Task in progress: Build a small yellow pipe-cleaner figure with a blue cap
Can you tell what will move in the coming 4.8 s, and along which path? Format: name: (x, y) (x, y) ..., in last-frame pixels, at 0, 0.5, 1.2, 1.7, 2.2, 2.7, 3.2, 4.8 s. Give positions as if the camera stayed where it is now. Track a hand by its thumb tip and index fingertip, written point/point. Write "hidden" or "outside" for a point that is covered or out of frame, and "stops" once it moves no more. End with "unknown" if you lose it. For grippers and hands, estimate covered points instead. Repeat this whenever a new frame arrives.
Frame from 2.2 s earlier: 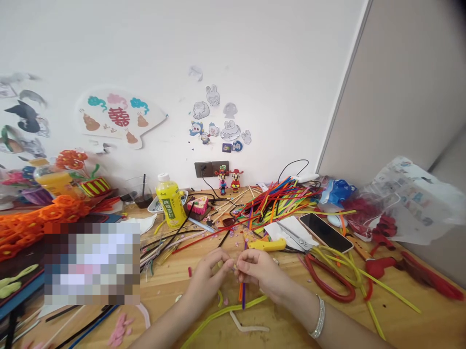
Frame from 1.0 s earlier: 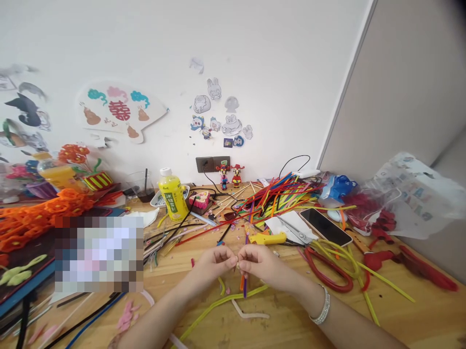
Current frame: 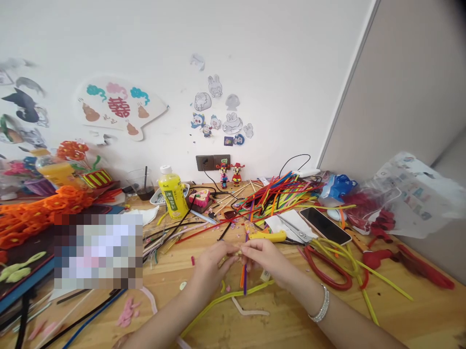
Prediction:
small pale yellow pipe-cleaner coil: (240, 252) (239, 253) (209, 232) hidden hidden hidden hidden hidden
left hand: (216, 257)/(220, 258) (212, 256)/(216, 260) (197, 233)/(192, 245) (175, 232)/(181, 230) (205, 267)/(206, 246) (194, 260)/(203, 245) (201, 256)/(202, 238) unknown
right hand: (217, 251)/(220, 262) (216, 254)/(220, 263) (211, 253)/(215, 264) (227, 226)/(222, 229) (225, 205)/(225, 201) (235, 193)/(235, 189) (255, 182)/(255, 178) (271, 195)/(271, 192)

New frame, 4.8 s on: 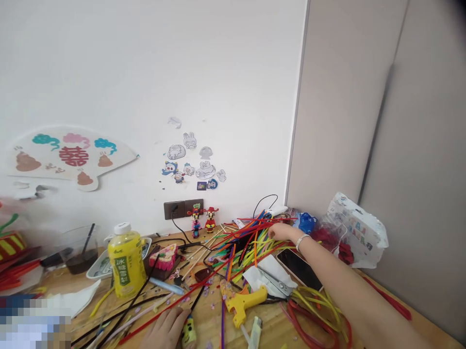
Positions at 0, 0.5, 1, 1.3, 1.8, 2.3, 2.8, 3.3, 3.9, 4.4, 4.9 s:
long pale yellow pipe cleaner: hidden (259, 243) (264, 225) (258, 205) (175, 297) (198, 280) (214, 316) (199, 324) (198, 329) (197, 332) (200, 334)
right hand: (248, 239)/(247, 235) (244, 242)/(242, 237) (250, 204)/(250, 202) (260, 189)/(258, 188) (198, 312)/(184, 309) (189, 332)/(182, 328) (192, 316)/(193, 326) (192, 332)/outside (187, 331)/(185, 342) (184, 338)/(190, 347) outside

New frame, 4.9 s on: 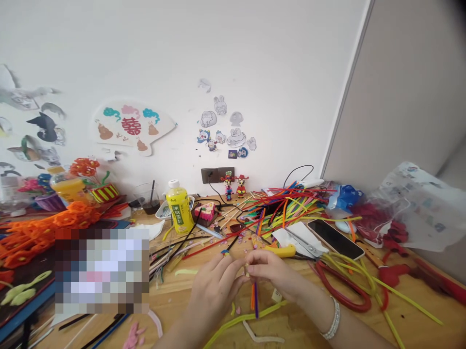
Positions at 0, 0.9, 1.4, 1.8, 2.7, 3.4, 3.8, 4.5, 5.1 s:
long pale yellow pipe cleaner: (233, 267) (237, 269) (232, 266) (234, 264) (234, 269) (239, 264) (216, 270) (241, 255) (257, 280)
left hand: (222, 277)/(222, 268) (217, 269)/(218, 276) (213, 270)/(218, 271) (214, 282)/(225, 264) (216, 278)/(224, 266) (214, 265)/(218, 267) (193, 248)/(190, 245) (204, 249)/(205, 252) (210, 264)/(215, 274)
right hand: (223, 274)/(225, 275) (219, 273)/(220, 278) (220, 271)/(219, 276) (225, 262)/(223, 266) (221, 266)/(222, 276) (219, 264)/(217, 263) (205, 292)/(200, 260) (220, 264)/(214, 269) (222, 265)/(221, 274)

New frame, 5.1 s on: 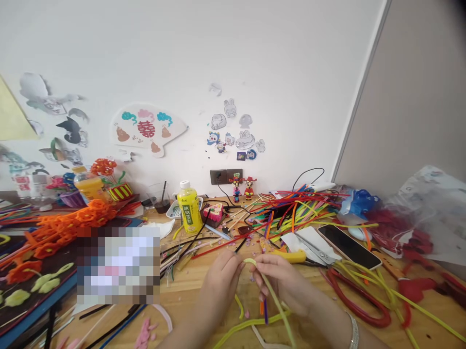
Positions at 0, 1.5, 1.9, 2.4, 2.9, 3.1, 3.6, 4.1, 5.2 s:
long pale yellow pipe cleaner: (268, 285) (250, 270) (250, 272) (251, 273) (252, 274) (253, 273) (254, 273) (254, 270) (254, 266)
left hand: (220, 266)/(224, 276) (230, 270)/(227, 289) (226, 274)/(228, 289) (221, 274)/(224, 288) (222, 275)/(226, 289) (226, 274)/(225, 291) (229, 267)/(227, 280) (231, 272)/(232, 281) (229, 281)/(234, 274)
right hand: (232, 267)/(231, 277) (230, 279)/(226, 274) (230, 277)/(229, 277) (229, 276)/(235, 285) (232, 276)/(233, 281) (231, 277)/(232, 281) (231, 270)/(229, 274) (233, 268)/(233, 277) (229, 262)/(232, 271)

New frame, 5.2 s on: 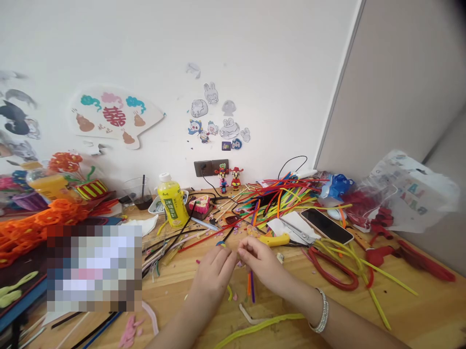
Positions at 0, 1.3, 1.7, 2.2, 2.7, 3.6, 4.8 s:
long pale yellow pipe cleaner: (238, 252) (237, 256) (235, 255) (236, 258) (233, 219) (222, 203) (239, 212)
red-handled scissors: (315, 250) (315, 250) (315, 250) (315, 250) (314, 247) (296, 248) (249, 258)
left hand: (215, 269)/(220, 261) (214, 262)/(217, 268) (212, 258)/(213, 272) (216, 261)/(217, 268) (200, 241)/(196, 245) (188, 233)/(186, 237) (202, 244)/(199, 247)
right hand: (214, 251)/(218, 258) (216, 259)/(216, 265) (217, 260)/(218, 266) (218, 259)/(218, 264) (292, 248)/(290, 237) (274, 259)/(270, 234) (238, 287)/(228, 254)

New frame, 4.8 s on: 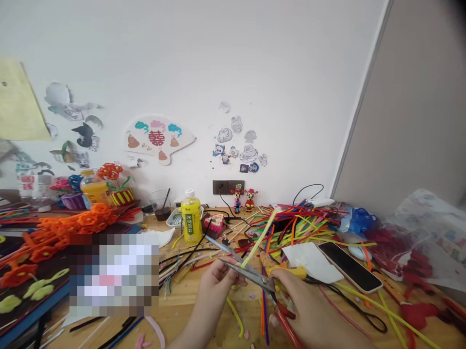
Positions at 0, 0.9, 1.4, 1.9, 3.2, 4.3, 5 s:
small pale yellow pipe-cleaner coil: hidden (229, 255) (236, 259) (247, 270) (252, 272) (251, 278) (230, 261)
red-handled scissors: (271, 290) (284, 263) (316, 267) (323, 273) stops
yellow hot glue gun: (285, 273) (285, 273) (285, 273) (285, 273) (285, 273) (285, 273) (276, 268)
left hand: (222, 267)/(217, 270) (207, 254)/(205, 260) (215, 261)/(212, 260) (230, 276)/(224, 285) (219, 284)/(224, 261) (233, 279)/(229, 287) (212, 260)/(211, 266)
right hand: (255, 323)/(245, 283) (261, 271)/(260, 265) (289, 264)/(283, 263) (226, 272)/(228, 278) (227, 272)/(231, 278) (226, 279)/(229, 283) (261, 274)/(255, 269)

